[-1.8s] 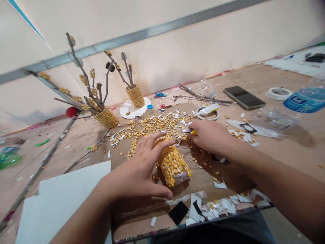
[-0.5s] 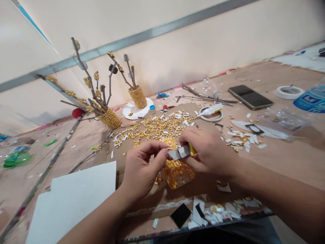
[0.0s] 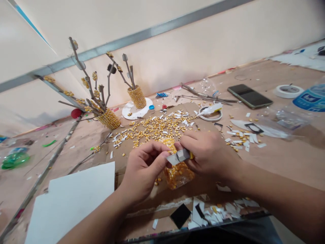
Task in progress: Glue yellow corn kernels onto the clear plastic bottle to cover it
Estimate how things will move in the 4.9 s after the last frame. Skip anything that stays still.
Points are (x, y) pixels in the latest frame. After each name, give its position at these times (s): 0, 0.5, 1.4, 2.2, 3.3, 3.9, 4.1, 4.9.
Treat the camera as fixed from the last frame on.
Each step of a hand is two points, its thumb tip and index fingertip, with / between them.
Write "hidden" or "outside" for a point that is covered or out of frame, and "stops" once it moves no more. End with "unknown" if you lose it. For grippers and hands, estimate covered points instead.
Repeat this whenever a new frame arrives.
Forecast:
yellow utility knife: (183, 156) (181, 159) (180, 163) (200, 160) (198, 148) (194, 154) (194, 153) (190, 152)
plastic bottle partly covered in corn kernels: (177, 169) (177, 169) (177, 169) (177, 169) (177, 169) (176, 163) stops
left hand: (176, 153)/(171, 156) (179, 154)/(171, 160) (179, 157)/(172, 165) (174, 157)/(172, 160) (162, 150)/(164, 143) (181, 199)/(172, 137) (178, 194)/(172, 137) (178, 189)/(173, 137)
right hand: (179, 145)/(185, 153) (176, 147)/(182, 155) (179, 155)/(180, 161) (177, 158)/(177, 161) (192, 162)/(194, 167) (192, 165)/(194, 171) (193, 167)/(192, 170) (193, 165)/(194, 164)

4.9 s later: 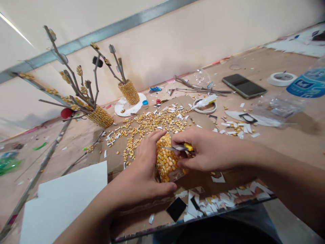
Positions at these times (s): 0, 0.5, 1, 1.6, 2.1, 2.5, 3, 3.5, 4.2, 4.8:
yellow utility knife: (183, 147) (183, 144) (188, 123) (183, 129) (181, 131) (180, 133) (180, 134) (179, 174) (168, 158) (168, 158)
plastic bottle partly covered in corn kernels: (169, 159) (169, 158) (162, 164) stops
left hand: (172, 185)/(166, 133) (173, 184)/(167, 134) (145, 144)/(145, 128) (135, 141)/(139, 143) (130, 133)/(135, 132) (132, 134)/(136, 135) (132, 133)/(132, 139) (163, 151)/(161, 158) (160, 149)/(157, 155) (163, 151)/(160, 157)
right hand: (186, 160)/(187, 159) (184, 157)/(184, 157) (181, 131)/(176, 129) (175, 131)/(175, 131) (175, 134)/(177, 136) (176, 137)/(176, 138) (173, 137)/(174, 137) (168, 158)/(158, 155) (161, 173)/(171, 159) (161, 171)/(171, 158)

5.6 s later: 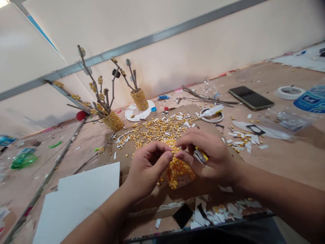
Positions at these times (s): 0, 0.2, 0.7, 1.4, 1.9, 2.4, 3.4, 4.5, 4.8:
yellow utility knife: (201, 155) (201, 160) (197, 168) (198, 170) (194, 162) (193, 159) (195, 138) (192, 146) (198, 160)
plastic bottle partly covered in corn kernels: (178, 169) (178, 169) (172, 164) (170, 166) (171, 166) (173, 167) (177, 170) stops
left hand: (175, 152)/(171, 157) (177, 153)/(174, 156) (170, 157)/(169, 150) (187, 193)/(178, 135) (189, 189)/(180, 135) (185, 190)/(182, 137) (137, 145)/(139, 148) (151, 148)/(150, 153) (173, 155)/(170, 160)
right hand: (180, 153)/(179, 152) (180, 157)/(175, 156) (192, 175)/(189, 178) (188, 180)/(189, 182) (186, 174)/(189, 172) (182, 174)/(184, 166) (180, 144)/(187, 149) (178, 148)/(185, 155) (177, 159)/(174, 156)

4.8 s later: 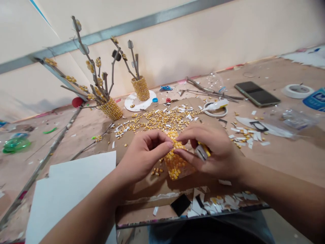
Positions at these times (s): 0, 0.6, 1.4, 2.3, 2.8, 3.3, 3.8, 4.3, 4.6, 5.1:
yellow utility knife: (203, 151) (204, 158) (183, 154) (185, 155) (204, 118) (208, 162) (202, 157) (204, 157) (201, 163) (196, 149)
yellow corn kernel: (174, 144) (177, 149) hidden hidden (177, 157) (178, 148) hidden hidden hidden hidden
left hand: (176, 145)/(172, 150) (183, 153)/(175, 153) (187, 152)/(177, 150) (182, 154)/(176, 156) (186, 164)/(177, 162) (186, 154)/(178, 153) (181, 146)/(178, 150) (180, 191)/(178, 128) (179, 182)/(183, 132) (180, 180)/(183, 133)
right hand: (180, 150)/(177, 146) (178, 157)/(178, 150) (179, 165)/(184, 155) (178, 167)/(188, 158) (196, 126)/(205, 134) (188, 151)/(180, 152) (184, 150)/(176, 149) (190, 165)/(194, 173) (192, 170)/(193, 177) (191, 164)/(192, 163)

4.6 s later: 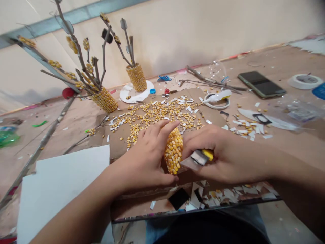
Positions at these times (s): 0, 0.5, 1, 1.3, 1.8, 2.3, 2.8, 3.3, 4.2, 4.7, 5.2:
yellow utility knife: (201, 157) (196, 143) (194, 142) (192, 143) (199, 120) (180, 93) (178, 54) (166, 102) (158, 119) (159, 124) (173, 113)
left hand: (176, 177)/(181, 124) (178, 175)/(182, 125) (179, 175)/(183, 125) (178, 175)/(182, 125) (156, 154)/(154, 113) (129, 129)/(135, 131) (132, 130)/(136, 133) (137, 118)/(138, 124) (149, 114)/(148, 121) (155, 123)/(153, 127) (157, 121)/(156, 126)
right hand: (191, 165)/(191, 173) (190, 158)/(191, 157) (187, 157)/(176, 152) (185, 160)/(181, 154) (180, 131)/(188, 128) (160, 103)/(169, 98) (156, 74)/(160, 68) (158, 108)/(153, 105) (154, 126)/(169, 122) (152, 138)/(167, 129) (158, 122)/(150, 116)

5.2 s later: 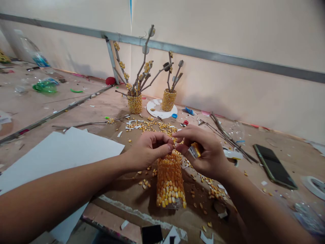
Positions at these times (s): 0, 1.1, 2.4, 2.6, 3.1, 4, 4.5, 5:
yellow utility knife: (194, 150) (196, 156) (180, 180) (179, 183) (179, 184) (202, 161) (194, 143) (191, 138)
plastic bottle partly covered in corn kernels: (170, 180) (170, 180) (172, 188) (172, 189) (172, 189) (173, 179) stops
left hand: (177, 147)/(172, 150) (180, 154)/(176, 153) (163, 225)/(190, 164) (164, 227)/(191, 165) (165, 227)/(191, 163) (159, 229)/(188, 159) (172, 142)/(169, 142) (168, 135)/(163, 142)
right hand: (177, 149)/(175, 142) (189, 154)/(179, 156) (186, 192)/(180, 190) (185, 192)/(179, 193) (185, 192)/(179, 194) (191, 173)/(193, 175) (194, 148)/(193, 150) (190, 141)/(189, 143)

